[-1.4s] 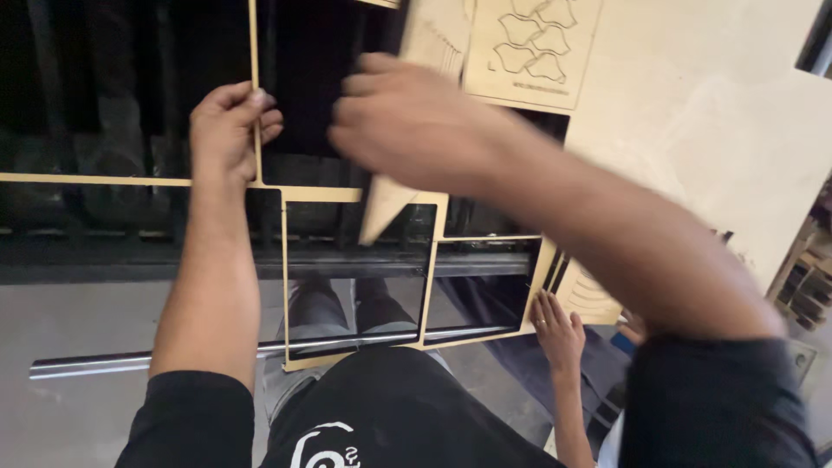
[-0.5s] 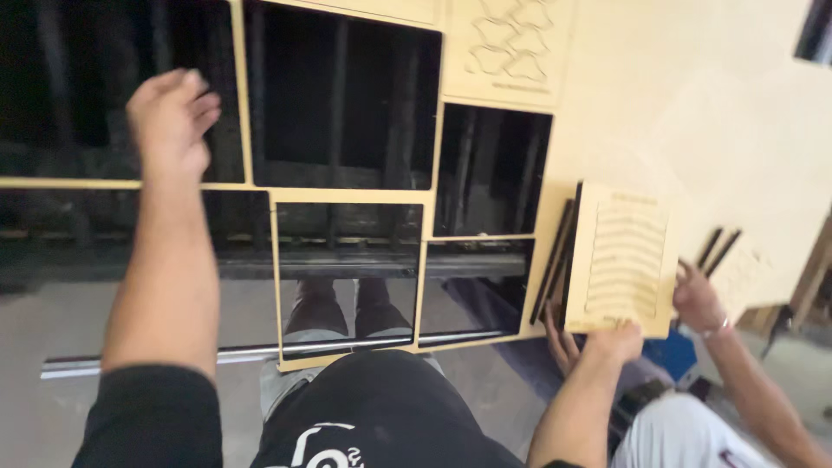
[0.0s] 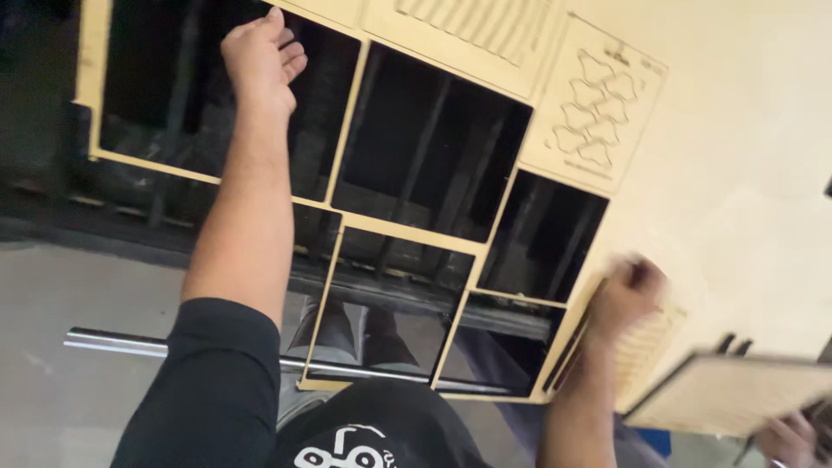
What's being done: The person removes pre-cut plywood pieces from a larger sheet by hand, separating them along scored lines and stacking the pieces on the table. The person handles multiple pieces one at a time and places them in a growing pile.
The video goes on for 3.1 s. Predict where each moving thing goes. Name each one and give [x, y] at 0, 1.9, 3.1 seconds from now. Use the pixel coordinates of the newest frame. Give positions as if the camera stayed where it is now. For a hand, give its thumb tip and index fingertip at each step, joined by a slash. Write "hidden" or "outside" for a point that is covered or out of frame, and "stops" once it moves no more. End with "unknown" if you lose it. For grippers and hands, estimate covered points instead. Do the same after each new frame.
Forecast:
long plywood panel with curved slots: [325, 9] outside outside
left hand: [275, 15]/[280, 22] outside outside
right hand: [625, 263]/[635, 257] [343, 45]/[357, 40] [335, 48]/[347, 47]

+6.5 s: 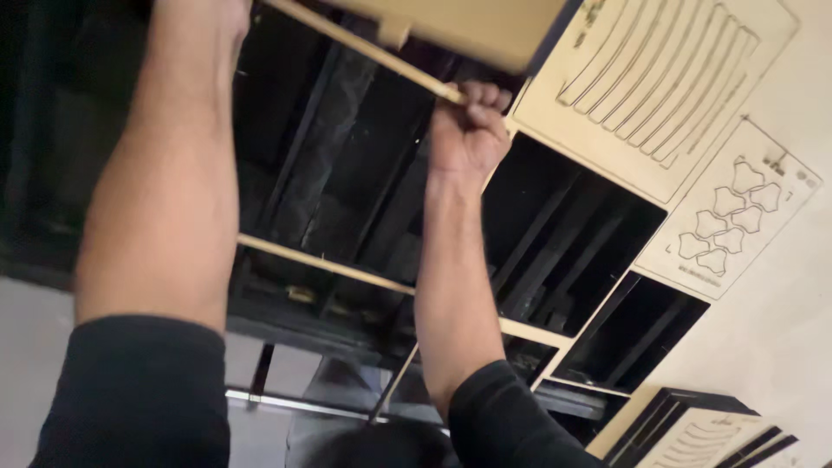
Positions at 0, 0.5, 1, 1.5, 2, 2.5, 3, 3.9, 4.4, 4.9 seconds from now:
long plywood panel with curved slots: [449, 23] outside outside [603, 166] [746, 368] [716, 443] stops
plywood panel with curved slots: [660, 72] [660, 72] [660, 72] [660, 72] [660, 72] [660, 72] [660, 72] [641, 47] [681, 33] [663, 34]
right hand: [465, 114]/[488, 89] [542, 78]/[536, 68] [533, 70]/[528, 62] [612, 289]/[610, 258] [694, 436]/[694, 418] [680, 424]/[663, 397] [613, 157]/[602, 142] [602, 145]/[622, 109] [607, 137]/[631, 109] [606, 110]/[608, 108]

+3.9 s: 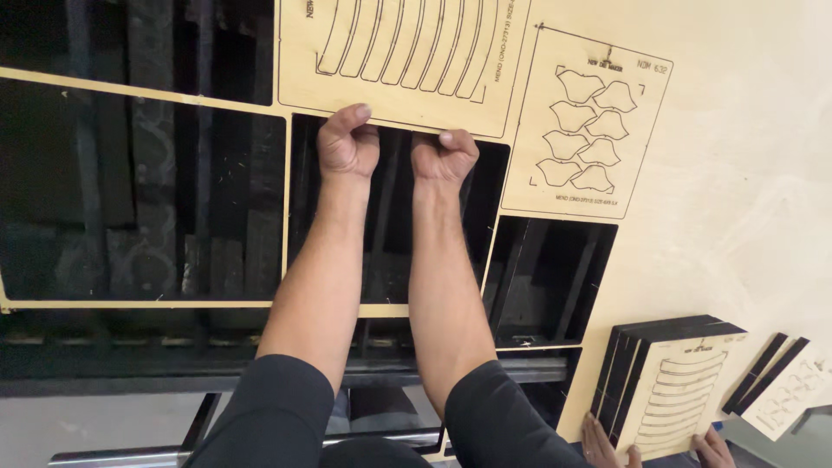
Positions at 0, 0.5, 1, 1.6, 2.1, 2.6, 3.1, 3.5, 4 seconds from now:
plywood panel with curved slots: [406, 45] [400, 30] [397, 33] [392, 20] [398, 30] [392, 61] [374, 69] [368, 63] [366, 68]
left hand: [362, 115]/[354, 88] [369, 110]/[364, 104] [300, 12]/[285, 22] [304, 4]/[280, 13] [302, 6]/[271, 4] [280, 47]/[255, 52] [299, 103]/[260, 99] [294, 102]/[253, 93] [296, 112]/[251, 98]
right hand: [446, 140]/[453, 98] [428, 136]/[443, 101] [426, 109]/[433, 104] [430, 109]/[428, 111] [430, 101]/[431, 111] [435, 125]/[428, 129] [325, 135]/[354, 132] [304, 120]/[346, 121] [330, 119]/[360, 128]

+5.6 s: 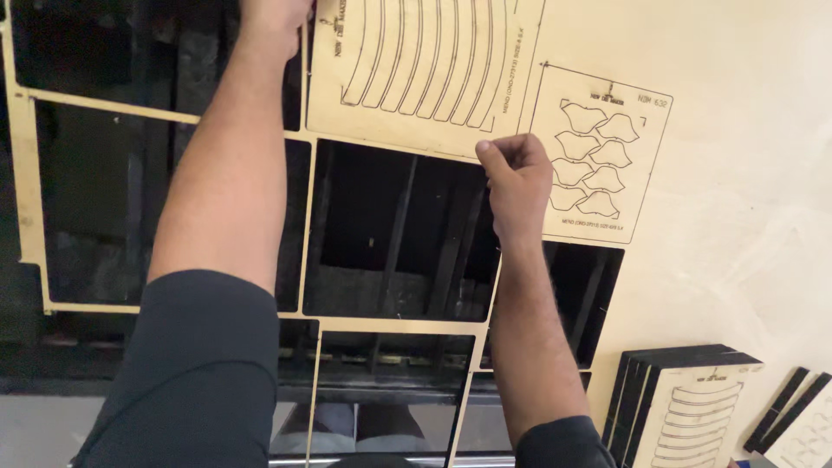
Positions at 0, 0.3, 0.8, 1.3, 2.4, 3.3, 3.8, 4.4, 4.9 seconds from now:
plywood panel with curved slots: [424, 55] [423, 54] [423, 34] [423, 6] outside [453, 23] [441, 15] [448, 35] [468, 35]
left hand: outside [352, 18]/[335, 0] [350, 71]/[305, 79] [357, 71]/[314, 94] [366, 68]/[318, 85] [356, 61]/[324, 65] [345, 63]/[319, 56] [349, 80]/[330, 74] [350, 84]/[337, 80]
right hand: [481, 140]/[491, 148] [490, 140]/[499, 148] [489, 49]/[503, 61] outside unknown

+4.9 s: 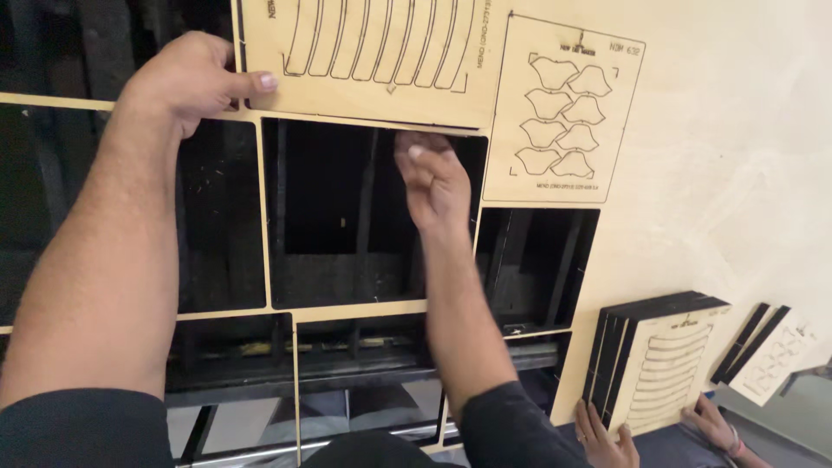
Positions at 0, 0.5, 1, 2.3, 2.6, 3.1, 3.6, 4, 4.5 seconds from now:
plywood panel with curved slots: [374, 32] [368, 30] [379, 38] [766, 370] [794, 382] stops
small plywood panel with wavy shapes: [547, 83] [547, 83] [547, 83] [547, 83] [547, 83] [642, 151] [659, 138] [634, 133] [637, 127]
left hand: [274, 85]/[261, 82] [267, 77]/[248, 77] [263, 75]/[237, 78] [467, 241]/[454, 226] [517, 197]/[492, 174] [503, 128]/[512, 148] [513, 121]/[529, 146] stops
right hand: [423, 156]/[433, 133] [474, 53]/[475, 64] [490, 63]/[488, 77] [707, 413]/[722, 424] [600, 301]/[610, 288] [612, 178]/[583, 161] [627, 190]/[592, 170] [821, 207]/[761, 221] outside/[770, 167]

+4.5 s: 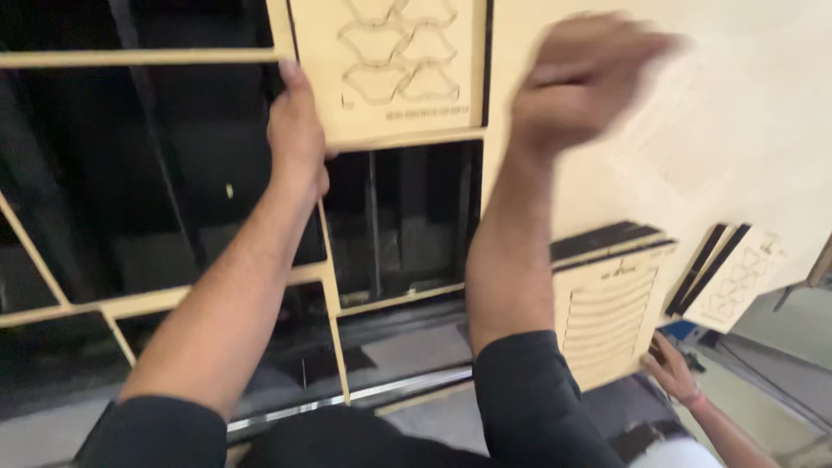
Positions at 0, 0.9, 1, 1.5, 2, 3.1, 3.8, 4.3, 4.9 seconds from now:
small plywood panel with wavy shapes: [397, 45] [387, 28] [388, 36] [385, 53] [363, 111] [667, 388] [592, 460] stops
large plywood sheet with cutouts: [494, 147] [494, 147] [494, 147] [494, 147] [494, 147] [494, 147] [488, 107] [493, 112] [456, 92]
left hand: [284, 66]/[333, 91] [330, 90]/[318, 98] [331, 93]/[320, 104] [328, 94]/[311, 104] [306, 87]/[323, 118] [220, 366]/[204, 351] [203, 456]/[216, 424] [228, 448]/[219, 442] [160, 445]/[149, 434]
right hand: [641, 73]/[564, 75] [438, 119]/[434, 107] [440, 117]/[438, 104] [471, 41]/[502, 42] [460, 18]/[491, 32] [604, 340]/[610, 332] [473, 343]/[471, 353] [476, 340]/[479, 347] [437, 339]/[440, 350]

